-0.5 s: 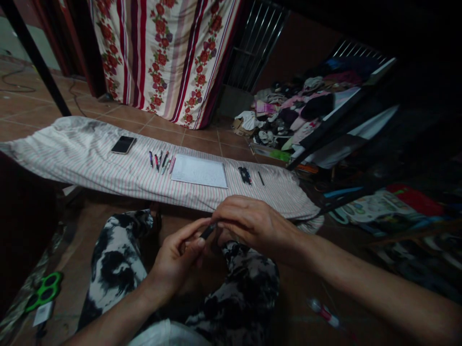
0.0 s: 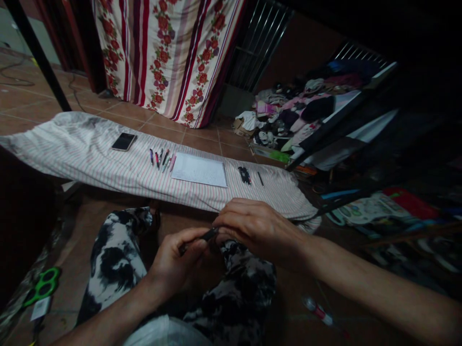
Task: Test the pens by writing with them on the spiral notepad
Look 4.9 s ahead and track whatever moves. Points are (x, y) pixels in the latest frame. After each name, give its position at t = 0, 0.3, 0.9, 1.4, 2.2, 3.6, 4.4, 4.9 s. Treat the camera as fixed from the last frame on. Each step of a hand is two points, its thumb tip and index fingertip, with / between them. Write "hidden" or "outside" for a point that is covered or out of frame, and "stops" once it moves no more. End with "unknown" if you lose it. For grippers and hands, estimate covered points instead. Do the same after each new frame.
black pen with clear barrel section: (203, 238) (204, 243) (208, 251) (213, 250) (210, 241) (209, 252) (208, 244) (208, 247)
left hand: (209, 242)/(216, 237) (208, 245)/(218, 242) (202, 261)/(216, 245) (202, 263)/(216, 242) (201, 247)/(213, 232) (205, 260)/(213, 253) (215, 244)/(208, 240) (207, 251)/(216, 243)
right hand: (222, 229)/(216, 233) (226, 235)/(221, 241) (221, 244)/(230, 254) unknown

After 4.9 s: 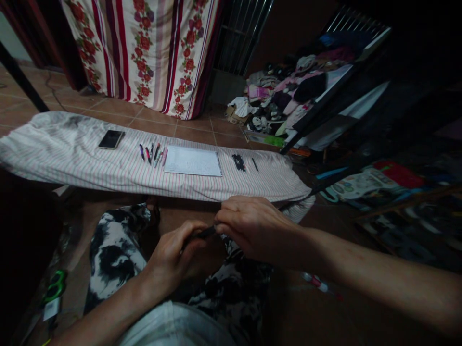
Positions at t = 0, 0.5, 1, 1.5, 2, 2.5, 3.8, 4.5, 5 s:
black pen with clear barrel section: (201, 235) (200, 225) (201, 226) (203, 222) (207, 220) (200, 217) (212, 221) (211, 219) (200, 212)
left hand: (201, 239)/(209, 231) (205, 228)/(206, 222) (205, 227)/(211, 231) (210, 230)/(213, 225) (211, 229)/(218, 241) (208, 227)/(207, 237) (213, 247)/(219, 249) (213, 235)/(220, 247) (204, 235)/(207, 240)
right hand: (220, 226)/(225, 232) (214, 218)/(207, 218) (204, 215)/(198, 212) (215, 198)/(209, 196) (210, 203)/(200, 197) (201, 202)/(197, 200) (218, 195)/(209, 193) (217, 216)/(199, 201) (210, 213)/(192, 196)

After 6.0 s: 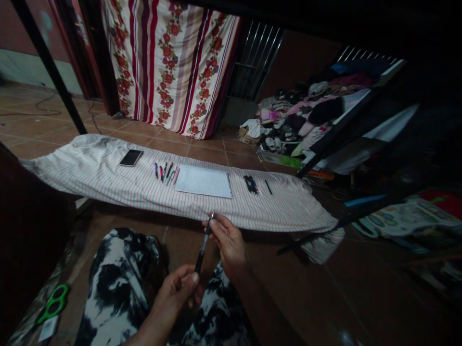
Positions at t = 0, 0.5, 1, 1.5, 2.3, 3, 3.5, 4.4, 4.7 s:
black pen with clear barrel section: (204, 246) (201, 248) (203, 247) (212, 231) (208, 236) (202, 242) (205, 241) (210, 237) (212, 238)
left hand: (201, 274)/(204, 277) (197, 272)/(205, 278) (203, 268)/(205, 272) (186, 243)/(196, 237) (191, 247)/(193, 242) (190, 261)/(190, 255) (192, 263)/(192, 257) stops
right hand: (211, 221)/(210, 216) (211, 223)/(205, 221) (215, 221)/(210, 222) (232, 214)/(231, 214) (229, 220)/(226, 220) (217, 224)/(212, 216) (221, 222)/(215, 214) (227, 218)/(222, 212) (228, 218)/(223, 213)

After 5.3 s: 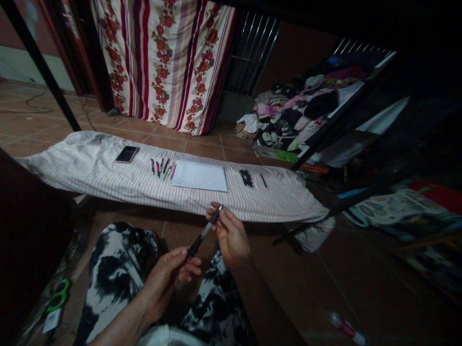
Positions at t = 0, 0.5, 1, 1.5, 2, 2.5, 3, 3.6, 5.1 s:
black pen with clear barrel section: (204, 232) (203, 238) (203, 236) (200, 241) (198, 245) (198, 242) (182, 223) (184, 219) (192, 217)
left hand: (192, 250)/(195, 253) (199, 255)/(203, 256) (201, 255)/(203, 257) (199, 250)/(205, 251) (198, 253)/(203, 256) (200, 252)/(201, 251) (187, 229)/(189, 226) (189, 226)/(192, 223) (199, 224)/(202, 220)
right hand: (220, 209)/(214, 204) (211, 212)/(205, 207) (209, 214)/(205, 209) (208, 217)/(202, 213) (206, 215)/(200, 215) (208, 212)/(202, 210) (207, 231)/(206, 228) (198, 243)/(199, 233) (210, 236)/(207, 225)

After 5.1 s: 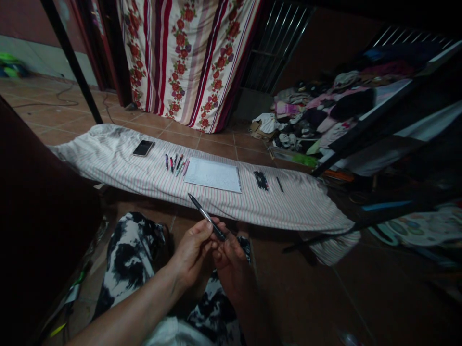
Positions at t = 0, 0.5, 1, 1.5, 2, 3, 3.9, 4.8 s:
black pen with clear barrel section: (207, 217) (212, 224) (219, 207) (228, 180) (222, 164) (205, 151) (205, 156) (204, 156)
left hand: (215, 225)/(218, 221) (213, 220)/(216, 216) (218, 205)/(221, 204) (227, 176)/(232, 181) (205, 184)/(209, 182) (201, 181)/(203, 176) stops
right hand: (225, 239)/(222, 227) (236, 238)/(230, 231) (237, 217)/(231, 209) (232, 183)/(227, 183) (221, 161)/(223, 165) (199, 148)/(198, 150) (197, 154)/(198, 157) (197, 155)/(197, 158)

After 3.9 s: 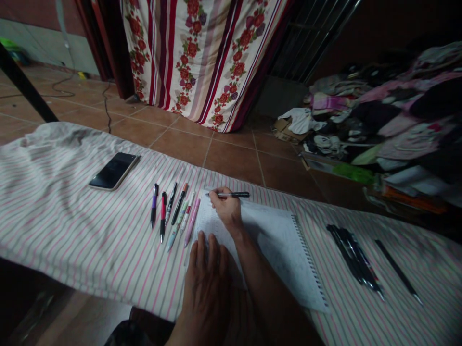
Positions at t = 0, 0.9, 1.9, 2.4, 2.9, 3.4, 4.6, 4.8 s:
black pen with clear barrel section: (228, 194) (225, 194) (235, 194) (231, 197) (228, 196) (224, 197) (261, 233) (272, 246)
left hand: (223, 273)/(224, 250) (226, 275)/(224, 251) (227, 274)/(224, 250) (226, 273)/(224, 250) (227, 275)/(224, 250) (226, 273)/(224, 250) (236, 278)/(233, 261) (246, 283)/(243, 266)
right hand: (212, 191)/(213, 194) (210, 192)/(210, 195) (217, 188)/(218, 191) (218, 188)/(218, 184) (220, 188)/(224, 182) (217, 192)/(219, 183) (264, 228)/(264, 214) (280, 241)/(280, 227)

